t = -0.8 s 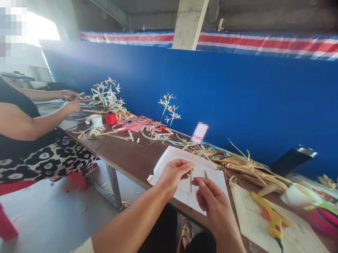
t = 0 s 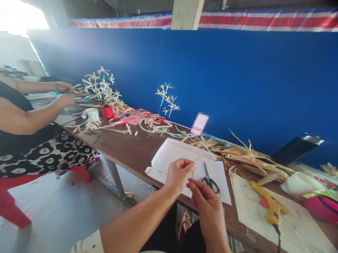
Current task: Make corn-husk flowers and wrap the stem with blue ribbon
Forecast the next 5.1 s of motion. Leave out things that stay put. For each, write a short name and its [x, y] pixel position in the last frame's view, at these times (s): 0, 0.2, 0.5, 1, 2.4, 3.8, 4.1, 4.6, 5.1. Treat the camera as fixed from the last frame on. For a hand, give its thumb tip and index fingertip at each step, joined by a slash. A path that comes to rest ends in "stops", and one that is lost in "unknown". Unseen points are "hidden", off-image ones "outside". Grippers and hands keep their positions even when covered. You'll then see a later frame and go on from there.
corn-husk flower on wire stem: [194, 166] [195, 167] [197, 168] [195, 167] [189, 161] [188, 161] [187, 161] [195, 162] [192, 162]
left hand: [197, 162]/[195, 167] [198, 164]/[196, 169] [200, 166]/[198, 168] [198, 166]/[196, 168] [192, 160]/[192, 163] [192, 159]/[191, 163] [191, 159]/[189, 162] [197, 164]/[194, 168] [194, 164]/[185, 162]
right hand: [191, 183]/[189, 181] [192, 184]/[190, 184] [194, 184]/[191, 186] [192, 185]/[190, 185] [186, 190]/[185, 183] [186, 194]/[186, 179] [185, 195]/[187, 178] [198, 165]/[195, 162] [192, 161]/[193, 165]

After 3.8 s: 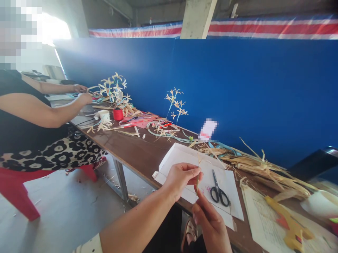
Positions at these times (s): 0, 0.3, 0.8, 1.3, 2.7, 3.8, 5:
corn-husk flower on wire stem: [199, 169] [198, 169] [206, 171] [203, 171] [201, 138] [207, 143] [205, 144]
light blue ribbon: [222, 146] [222, 146] [222, 146] [222, 146] [222, 146] hidden [234, 121]
left hand: [203, 168]/[201, 172] [203, 167]/[200, 171] [210, 174]/[205, 177] [206, 173]/[195, 170] [203, 141]/[203, 145] [208, 146]/[207, 149] [206, 147]/[206, 149]
right hand: [197, 204]/[196, 188] [195, 205]/[196, 187] [209, 174]/[206, 171] [204, 170]/[203, 173] [227, 152]/[229, 150] unknown

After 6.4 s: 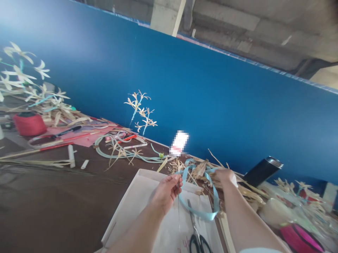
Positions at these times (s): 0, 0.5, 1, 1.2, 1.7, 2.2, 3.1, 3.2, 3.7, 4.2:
corn-husk flower on wire stem: [178, 169] [178, 169] [173, 168] [177, 169] [183, 171] [196, 174] [206, 182] stops
light blue ribbon: [203, 214] [204, 214] [187, 201] [188, 199] [188, 201] [193, 211] [206, 229] stops
left hand: [179, 176]/[180, 178] [179, 175]/[178, 176] [175, 173]/[174, 174] [176, 173]/[176, 174] [184, 177]/[184, 178] [196, 182]/[191, 185] [208, 191]/[203, 193] [207, 191]/[202, 193] [204, 192]/[202, 194] [201, 191]/[201, 194]
right hand: [214, 170]/[217, 171] [216, 156]/[218, 159] [194, 169]/[196, 166] [191, 179]/[192, 177] [195, 184]/[195, 181] [200, 187]/[198, 186] [210, 191]/[204, 188] [210, 192]/[204, 189] stops

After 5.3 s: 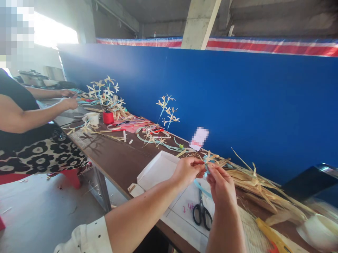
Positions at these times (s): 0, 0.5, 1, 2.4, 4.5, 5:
corn-husk flower on wire stem: [208, 159] [209, 157] [209, 159] [207, 159] [199, 159] [200, 160]
light blue ribbon: [201, 186] [201, 185] [201, 186] [200, 185] [207, 186] [208, 187]
yellow hot glue gun: [274, 238] [274, 238] [274, 238] [274, 238] [281, 250] outside
left hand: [205, 164]/[205, 163] [205, 164]/[204, 159] [208, 165]/[206, 162] [205, 165]/[205, 165] [196, 166]/[196, 166] [197, 166]/[197, 167]
right hand: [209, 165]/[208, 164] [209, 165]/[208, 166] [211, 165]/[210, 166] [210, 164]/[210, 163] outside outside

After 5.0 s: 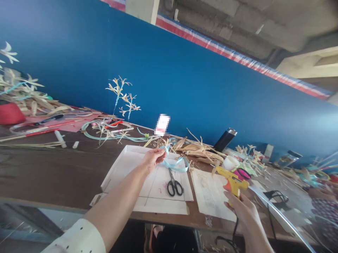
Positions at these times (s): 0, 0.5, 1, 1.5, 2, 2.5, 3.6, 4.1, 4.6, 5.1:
corn-husk flower on wire stem: [167, 145] [166, 145] [167, 142] [178, 145] [179, 147] stops
yellow hot glue gun: [233, 181] [214, 171] [201, 162] [206, 166] [204, 168] stops
left hand: [166, 151]/[165, 151] [165, 149]/[166, 150] [169, 146]/[168, 149] [174, 151]/[173, 151] [168, 153]/[171, 156] [167, 154]/[170, 158] stops
right hand: [223, 190]/[227, 190] [204, 180]/[209, 188] [194, 171]/[200, 187] [199, 177]/[204, 193] [197, 181]/[199, 194] [195, 179]/[197, 196] [192, 179]/[194, 196] stops

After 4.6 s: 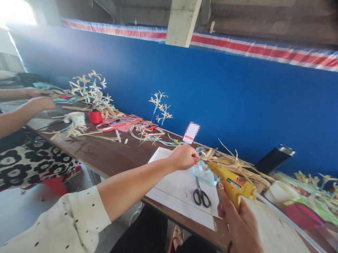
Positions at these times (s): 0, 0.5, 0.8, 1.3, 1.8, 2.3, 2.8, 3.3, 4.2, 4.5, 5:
yellow hot glue gun: [234, 183] [235, 183] [238, 187] [235, 184] [233, 185] [233, 186] [234, 186] [239, 191] [236, 190] stops
right hand: [221, 189]/[222, 208] [221, 190]/[224, 210] [226, 192]/[226, 212] [224, 191]/[225, 209] [221, 191]/[222, 203] [221, 193]/[222, 205] [222, 193]/[224, 203] [224, 197]/[224, 207] stops

